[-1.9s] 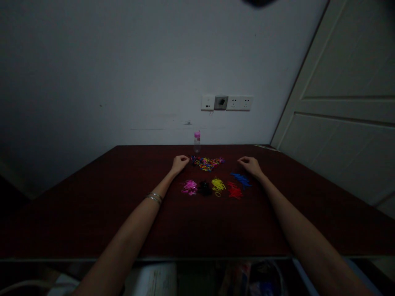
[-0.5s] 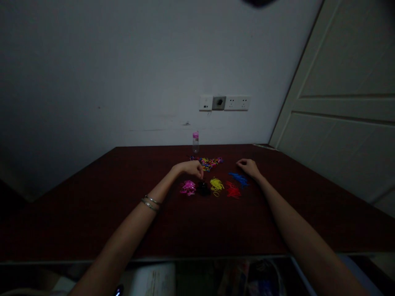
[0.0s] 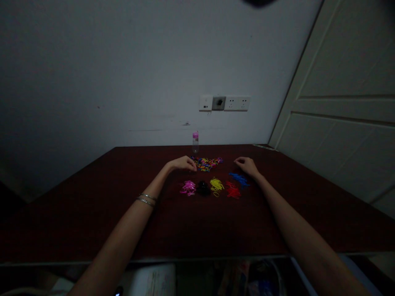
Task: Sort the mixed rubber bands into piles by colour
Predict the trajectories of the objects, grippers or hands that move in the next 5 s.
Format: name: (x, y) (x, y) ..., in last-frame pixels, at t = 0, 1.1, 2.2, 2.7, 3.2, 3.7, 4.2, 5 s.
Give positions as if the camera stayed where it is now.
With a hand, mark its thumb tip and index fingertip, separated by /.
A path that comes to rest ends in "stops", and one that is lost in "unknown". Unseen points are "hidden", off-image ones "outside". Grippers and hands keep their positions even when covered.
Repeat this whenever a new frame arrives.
blue rubber band: hidden (209, 168) (232, 174) hidden hidden hidden hidden hidden
pink rubber band: hidden hidden hidden hidden hidden (207, 168) (206, 168) (196, 170)
left hand: (195, 171)/(195, 170) (192, 166)/(190, 168) (190, 166)/(189, 168) (189, 164)/(189, 166) (204, 170)/(204, 169) (205, 170)/(204, 171) (205, 168)/(206, 168) (194, 168)/(196, 169)
right hand: (236, 162)/(234, 162) (209, 168)/(210, 169) (236, 174)/(236, 175) (236, 166)/(237, 169) stops

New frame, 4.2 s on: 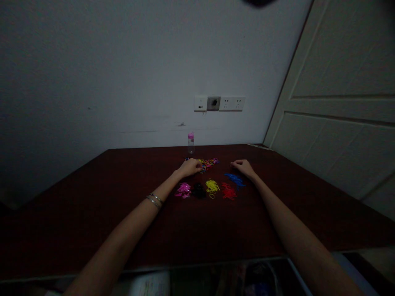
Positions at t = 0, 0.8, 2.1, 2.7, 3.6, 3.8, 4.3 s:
pink rubber band: (202, 169) (191, 172) hidden hidden hidden hidden hidden
blue rubber band: hidden hidden hidden (206, 172) (233, 174) hidden hidden
left hand: (201, 169)/(201, 170) (190, 170)/(191, 171) (182, 163)/(180, 168) (182, 164)/(181, 169) (180, 164)/(181, 165) (188, 164)/(189, 164) (197, 175)/(199, 175)
right hand: (231, 163)/(231, 167) (231, 163)/(232, 168) (210, 173)/(210, 173) (207, 172)/(208, 173) (236, 172)/(235, 174) (236, 164)/(234, 166) (236, 167)/(235, 168)

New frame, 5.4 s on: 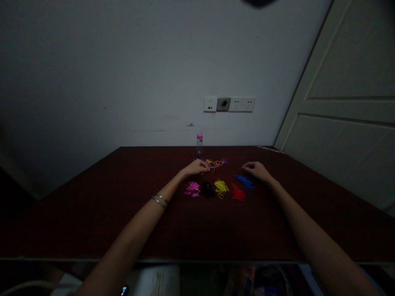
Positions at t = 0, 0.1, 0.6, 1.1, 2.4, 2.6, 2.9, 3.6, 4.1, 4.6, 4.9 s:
yellow rubber band: hidden hidden hidden hidden hidden hidden hidden (202, 168) (205, 171) (218, 181) hidden
left hand: (209, 170)/(208, 173) (203, 165)/(202, 168) (194, 160)/(194, 164) (193, 159)/(194, 165) (204, 171)/(205, 172) (204, 171)/(204, 172) (205, 171)/(205, 172) (201, 172)/(200, 172) (202, 169)/(203, 170) (218, 178)/(217, 179) (201, 161)/(200, 166)
right hand: (244, 168)/(242, 169) (242, 167)/(240, 168) (217, 170)/(214, 167) (212, 172)/(209, 165) (225, 170)/(222, 171) (225, 169)/(223, 170) (227, 166)/(225, 167) (229, 168)/(227, 168) (229, 168)/(227, 168) (227, 169)/(225, 169) (221, 171)/(218, 171)

